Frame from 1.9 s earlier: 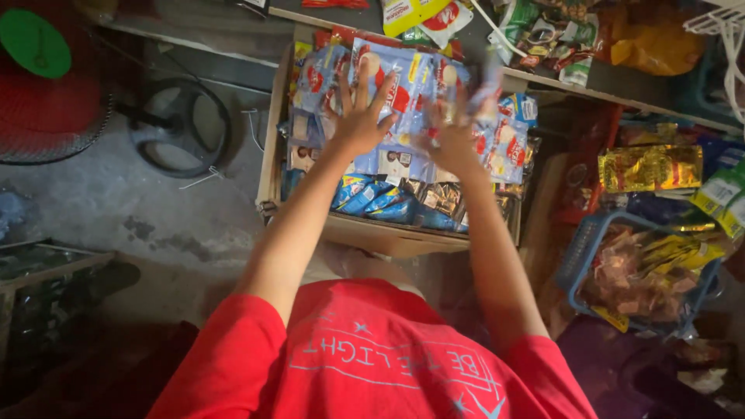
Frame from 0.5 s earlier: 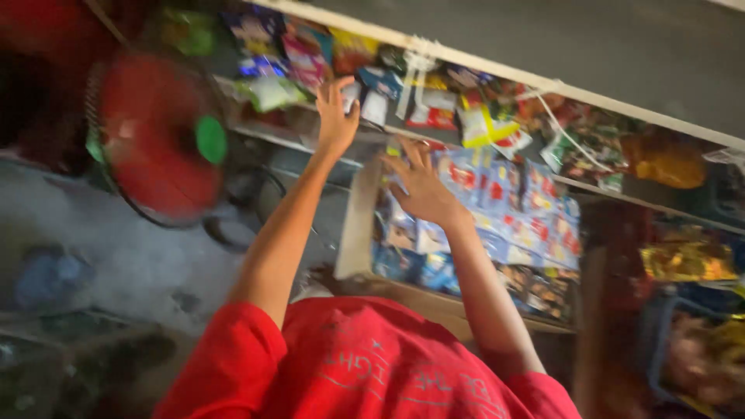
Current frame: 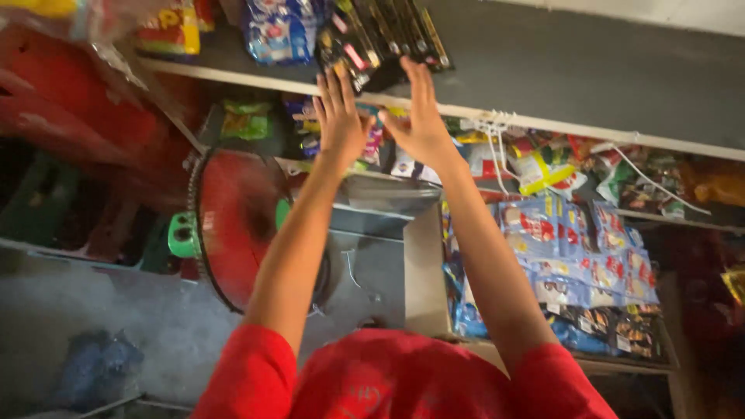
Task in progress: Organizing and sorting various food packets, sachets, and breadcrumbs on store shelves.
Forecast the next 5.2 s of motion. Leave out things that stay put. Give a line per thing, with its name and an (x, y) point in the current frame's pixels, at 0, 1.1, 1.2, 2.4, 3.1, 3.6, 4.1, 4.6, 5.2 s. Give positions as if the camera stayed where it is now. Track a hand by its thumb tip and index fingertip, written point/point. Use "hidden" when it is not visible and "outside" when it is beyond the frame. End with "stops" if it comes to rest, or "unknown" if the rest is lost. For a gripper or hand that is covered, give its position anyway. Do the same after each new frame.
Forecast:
black Kopiko coffee sachet strip: (378, 41) (412, 37) (413, 70) (546, 227) (530, 222) (521, 219) (507, 269) stops
white wire hook: (650, 177) (650, 177) (650, 177) (650, 177) (650, 177) (650, 177) (606, 175) (580, 154) (472, 154)
left hand: (372, 110)/(336, 66) (351, 65)/(342, 55) (345, 69)/(358, 64) (514, 217)/(483, 183) (494, 229)/(482, 203) (489, 232)/(469, 205) (549, 224)/(549, 183) (558, 215)/(571, 166) (475, 208)/(453, 166)
right hand: (380, 118)/(402, 64) (428, 49)/(437, 60) (436, 85)/(451, 96) (548, 253)/(554, 237) (516, 243)/(522, 219) (522, 243)/(521, 221) (615, 191)/(608, 183) (594, 181)/(584, 183) (479, 173)/(472, 171)

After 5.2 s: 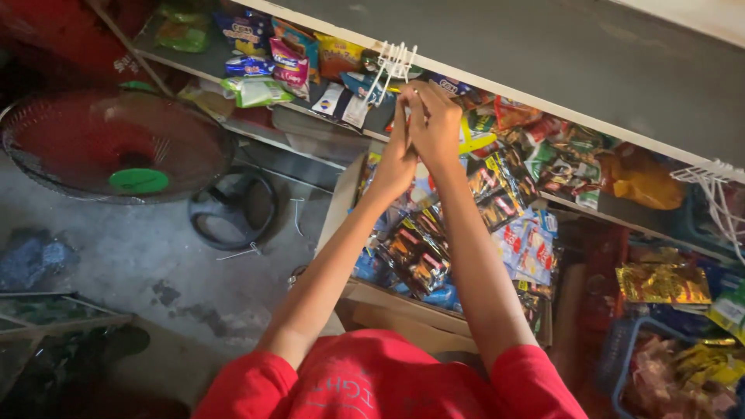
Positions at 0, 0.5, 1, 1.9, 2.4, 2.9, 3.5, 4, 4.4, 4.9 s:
black Kopiko coffee sachet strip: (454, 221) (454, 221) (459, 222) (467, 230) (474, 226) (474, 226) (476, 225) (480, 224) (480, 221) (491, 198)
left hand: (418, 143)/(399, 95) (411, 177)/(421, 151) (395, 249)/(392, 220) (397, 250)/(388, 233) (437, 214)/(427, 210) (441, 203)/(440, 190) (449, 199)/(444, 197) (445, 199)/(442, 194) (446, 191)/(441, 195) (473, 198)/(455, 148)
right hand: (412, 96)/(406, 93) (402, 128)/(411, 98) (433, 233)/(447, 205) (481, 228)/(507, 206) (422, 272)/(463, 223) (482, 237)/(500, 225) (489, 247)/(498, 242) (489, 247)/(497, 235) (479, 253)/(490, 234) (486, 241)/(487, 231)

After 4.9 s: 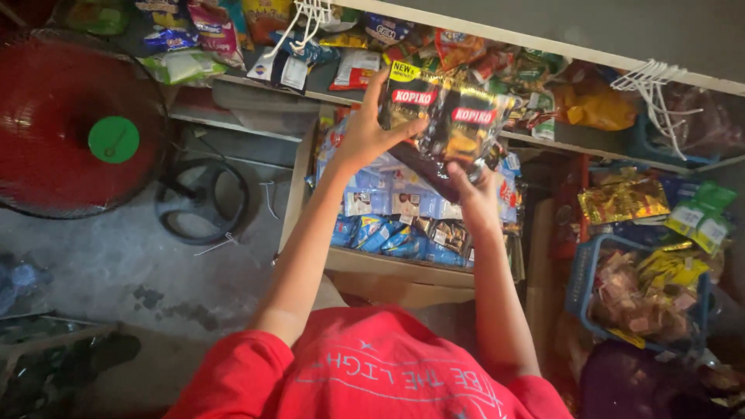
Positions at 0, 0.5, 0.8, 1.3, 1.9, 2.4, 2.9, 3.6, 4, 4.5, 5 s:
black Kopiko coffee sachet strip: (442, 122) (446, 115) (441, 151) (428, 154) (450, 146) (434, 82) (429, 119) (409, 76) (442, 129) (460, 156) (430, 161)
left hand: (418, 119)/(394, 71) (418, 102)/(387, 45) (423, 133)/(396, 83) (402, 135)/(393, 107) (425, 137)/(416, 106) (393, 49)/(374, 15) (397, 107)/(374, 69) (343, 55)/(332, 22) (382, 124)/(369, 87) (380, 164)/(380, 141) (364, 168)/(352, 148)
right hand: (447, 169)/(447, 160) (447, 182)/(450, 171) (472, 152)/(478, 135) (476, 149)/(467, 136) (489, 137)/(482, 131) (444, 162)/(453, 152) (477, 130)/(477, 108) (419, 174)/(424, 170) (515, 112)/(532, 67) (562, 137)/(586, 117) (456, 204)/(480, 173)

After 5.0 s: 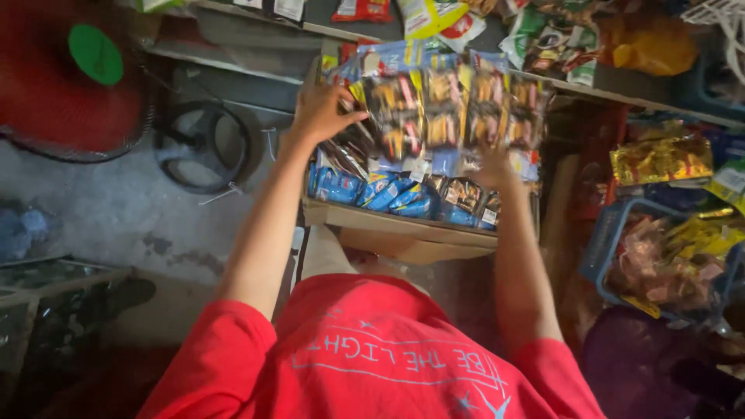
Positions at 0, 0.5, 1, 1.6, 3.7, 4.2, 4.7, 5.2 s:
black Kopiko coffee sachet strip: (436, 116) (441, 124) (437, 133) (432, 140) (491, 29) outside outside outside
left hand: (363, 125)/(349, 102) (357, 127)/(347, 111) (353, 130)/(343, 119) (350, 131)/(343, 121) outside unknown
right hand: (463, 164)/(490, 130) (438, 173)/(461, 128) (444, 178)/(457, 134) (444, 182)/(450, 142) outside unknown

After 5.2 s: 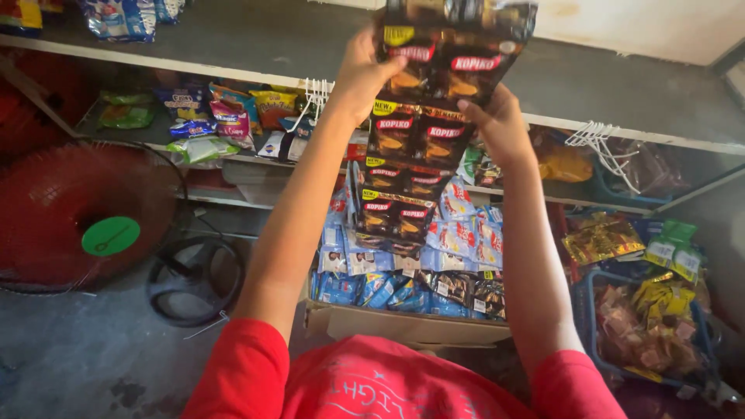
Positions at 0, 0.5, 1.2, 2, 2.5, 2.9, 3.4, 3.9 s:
black Kopiko coffee sachet strip: (425, 128) (416, 161) (412, 163) (409, 167) (385, 151) (419, 165) (415, 167) (404, 151)
left hand: (411, 61)/(406, 23) (399, 62)/(392, 37) (408, 89)/(402, 63) (400, 78)/(390, 89) (341, 34)/(339, 33) (350, 118)/(381, 143) (393, 131)/(367, 92) (387, 97)/(366, 84)
right hand: (459, 107)/(469, 79) (457, 97)/(468, 70) (469, 92)/(463, 87) (455, 105)/(465, 102) (410, 177)/(411, 173) (454, 124)/(459, 129) (463, 115)/(455, 115) (446, 145)/(469, 126)

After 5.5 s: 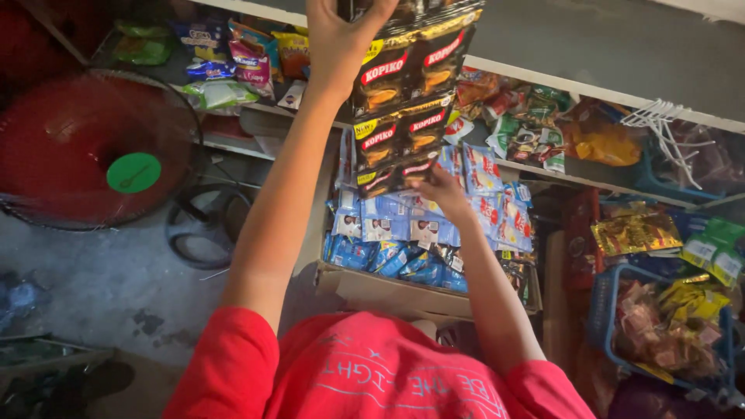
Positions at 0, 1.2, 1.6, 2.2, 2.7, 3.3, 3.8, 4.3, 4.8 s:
black Kopiko coffee sachet strip: (407, 93) (410, 80) (410, 93) (451, 86) (436, 140) (418, 146) (423, 155) (444, 130) (409, 141)
left hand: outside (429, 116)/(398, 37) (402, 90)/(371, 38) (435, 134)/(426, 82) (395, 151)/(371, 101) (378, 139)/(365, 103) (388, 176)/(374, 118) (344, 170)/(346, 137) (344, 146)/(388, 132)
right hand: (412, 184)/(413, 169) (443, 66)/(440, 66) (454, 80)/(445, 69) (474, 126)/(421, 117) (476, 132)/(448, 116) (482, 140)/(445, 116) (488, 132)/(443, 137) (478, 132)/(475, 118) (445, 160)/(429, 144)

